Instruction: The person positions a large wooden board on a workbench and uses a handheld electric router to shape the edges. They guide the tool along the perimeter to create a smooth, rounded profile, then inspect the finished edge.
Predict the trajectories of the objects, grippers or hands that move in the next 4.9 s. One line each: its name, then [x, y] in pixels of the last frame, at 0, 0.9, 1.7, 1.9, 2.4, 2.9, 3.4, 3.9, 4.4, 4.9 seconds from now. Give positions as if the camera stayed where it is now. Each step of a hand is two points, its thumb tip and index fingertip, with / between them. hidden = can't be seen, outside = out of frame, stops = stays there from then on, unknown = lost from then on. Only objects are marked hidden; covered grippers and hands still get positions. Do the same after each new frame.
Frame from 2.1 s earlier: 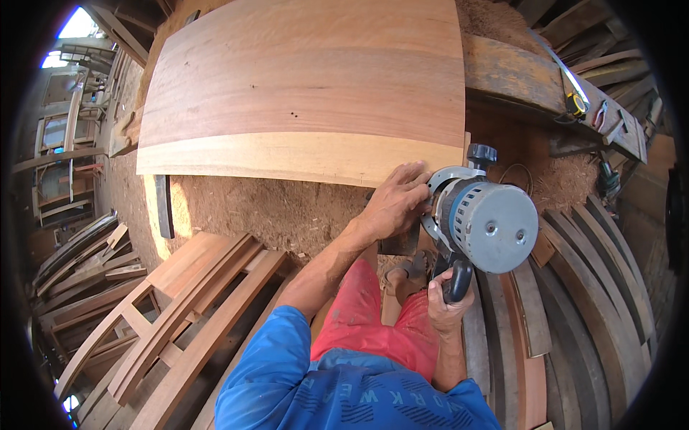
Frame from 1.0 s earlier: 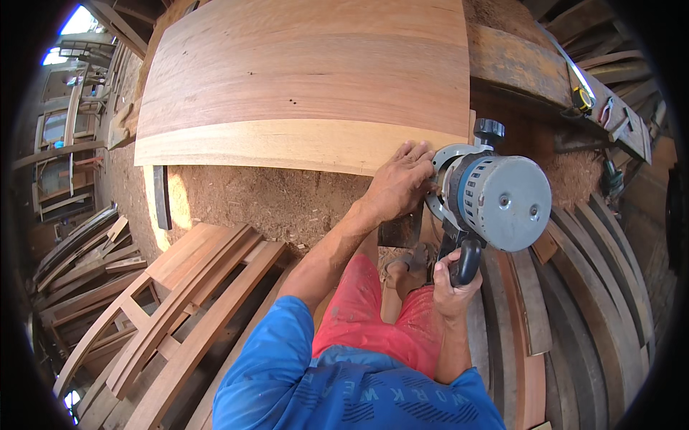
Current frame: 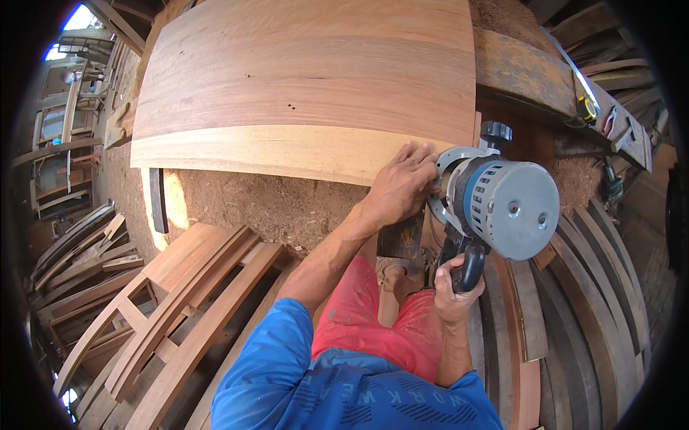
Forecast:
grey and blue electric router: [496, 205] [501, 182] [487, 223] [492, 206] [500, 171] [504, 159] [506, 147] [508, 134] [507, 119] [508, 107]
left hand: [432, 190]/[433, 174] [434, 175]/[434, 154] [427, 203]/[432, 182] [431, 190]/[434, 171] [437, 162]/[437, 145] [438, 151]/[441, 126] [441, 141]/[441, 125] [443, 131]/[440, 119] [443, 120]/[439, 109] [445, 109]/[442, 98]
right hand: [440, 269]/[450, 263] [448, 249]/[454, 247] [435, 282]/[441, 281] [439, 269]/[445, 268] [447, 243]/[456, 236] [452, 230]/[460, 226] [456, 221]/[464, 215] [459, 209]/[467, 200] [462, 198]/[471, 188] [465, 185]/[474, 174]

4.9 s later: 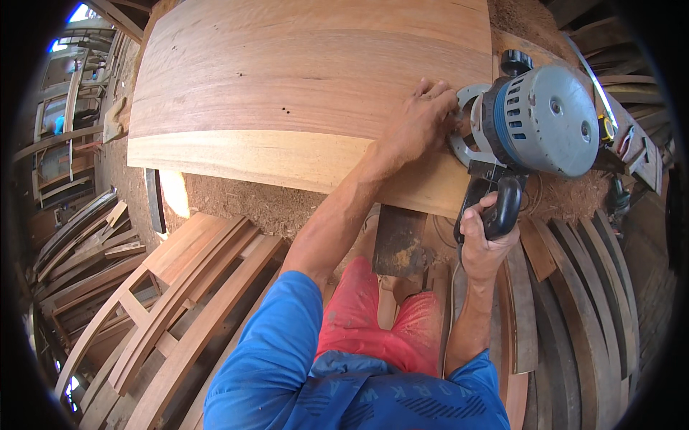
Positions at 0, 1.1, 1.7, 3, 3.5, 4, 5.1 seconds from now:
grey and blue electric router: [524, 127] [499, 226] [523, 124] [528, 98] [527, 88] [527, 81] [525, 64]
left hand: [455, 122]/[451, 109] [435, 200]/[439, 181] [450, 122]/[452, 107] [455, 95]/[455, 85] [455, 87]/[457, 78] [459, 82]/[458, 72] [454, 67]/[458, 56]
right hand: [468, 210]/[479, 199] [440, 285]/[449, 281] [466, 209]/[476, 204] [478, 180]/[488, 169] [481, 171]/[491, 161] [483, 164]/[493, 153] [488, 144]/[497, 134]

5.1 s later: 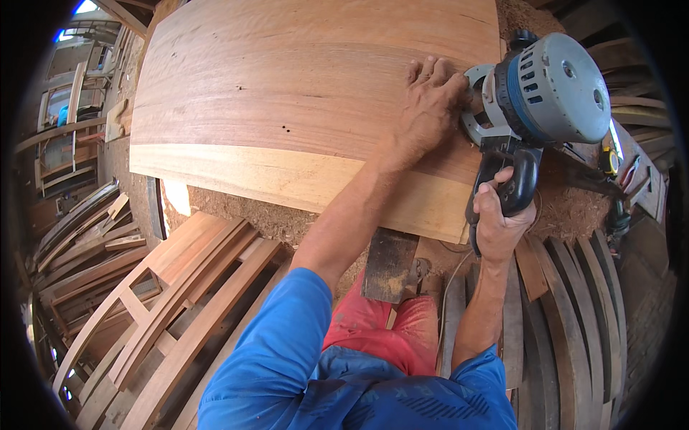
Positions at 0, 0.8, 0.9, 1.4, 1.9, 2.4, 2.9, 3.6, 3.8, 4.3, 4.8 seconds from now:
grey and blue electric router: [534, 100] [533, 89] [534, 87] [531, 117] [520, 191] [534, 94] [536, 85] [535, 73] [534, 72] [535, 64] [535, 57]
left hand: [459, 96]/[463, 85] [466, 97]/[464, 66] [466, 98]/[468, 72] [463, 113]/[462, 100] [450, 169]/[453, 152] [465, 92]/[465, 82] [467, 84]/[467, 77] [464, 74]/[465, 67] [464, 73]/[464, 66] [467, 75]/[472, 55] [469, 74]/[471, 47]
right hand: [485, 185]/[495, 174] [487, 174]/[497, 167] [488, 173]/[498, 166] [476, 204]/[487, 197] [457, 261]/[469, 254] [482, 182]/[493, 177] [486, 171]/[496, 165] [491, 159]/[503, 151] [492, 157]/[504, 148] [495, 149]/[505, 139] [498, 138]/[507, 130]

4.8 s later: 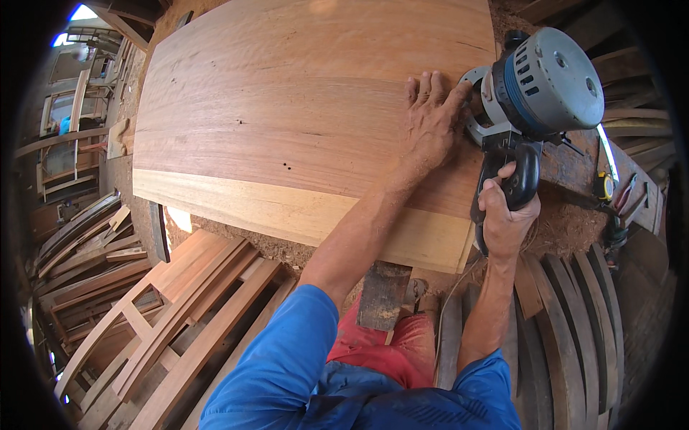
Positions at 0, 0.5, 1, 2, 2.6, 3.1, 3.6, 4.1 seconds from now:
grey and blue electric router: [531, 94] [531, 89] [530, 83] [534, 77] [526, 176] [529, 160] [532, 83] [530, 72]
left hand: [464, 111]/[467, 83] [467, 107]/[466, 81] [466, 101]/[449, 57] [468, 92]/[467, 63] [456, 160]/[458, 132] [460, 150]/[461, 131] [464, 84]/[464, 73] [468, 78]/[467, 72]
right hand: [489, 180]/[498, 172] [492, 175]/[500, 167] [490, 170]/[500, 162] [496, 161]/[505, 152] [468, 253]/[477, 246] [472, 239]/[480, 236] [489, 166]/[499, 160] [490, 159]/[500, 149]

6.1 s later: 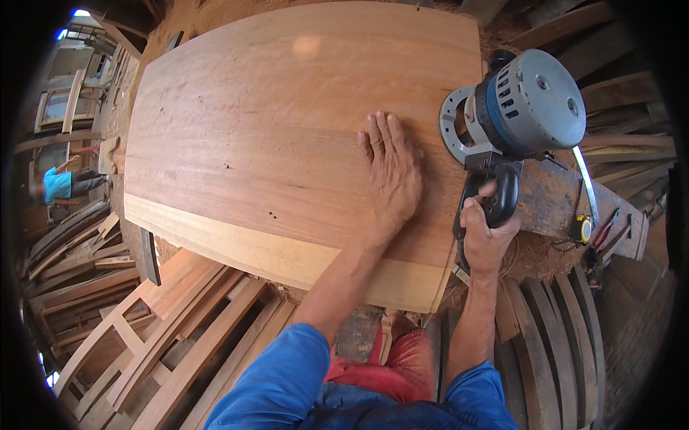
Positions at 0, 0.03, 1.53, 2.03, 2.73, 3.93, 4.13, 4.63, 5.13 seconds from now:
grey and blue electric router: [512, 113] [512, 112] [514, 106] [511, 95] [509, 81] [510, 78] [511, 114] [515, 130] [510, 72]
right hand: [470, 200]/[480, 192] [470, 199]/[480, 191] [469, 196]/[478, 189] [472, 181]/[480, 174] [475, 165]/[484, 159] [476, 156]/[484, 153] [468, 196]/[478, 193] [467, 207]/[476, 204] [477, 150]/[485, 146]

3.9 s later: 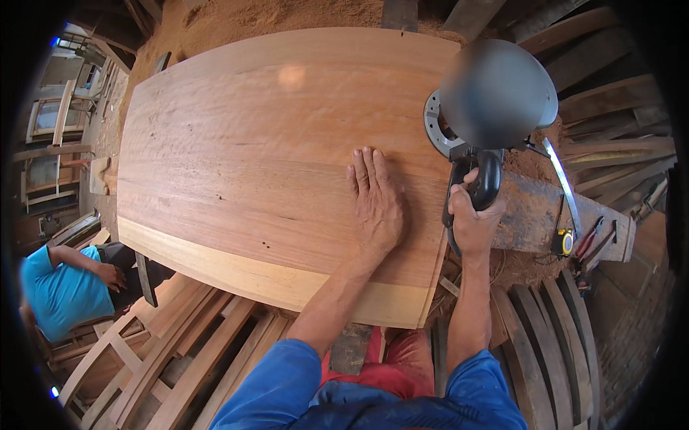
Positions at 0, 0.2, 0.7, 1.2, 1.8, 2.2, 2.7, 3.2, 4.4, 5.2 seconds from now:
grey and blue electric router: [491, 109] [491, 144] [494, 159] [491, 102] [490, 93] [490, 90] [491, 85] [490, 81] [491, 84] [488, 75]
right hand: [455, 186]/[463, 183] [448, 225]/[457, 221] [447, 234]/[455, 231] [456, 181]/[464, 177] [458, 174]/[464, 170] [459, 168]/[465, 165] [460, 162]/[464, 160] [459, 157]/[465, 154] [460, 161]/[466, 158] [462, 147]/[467, 144]

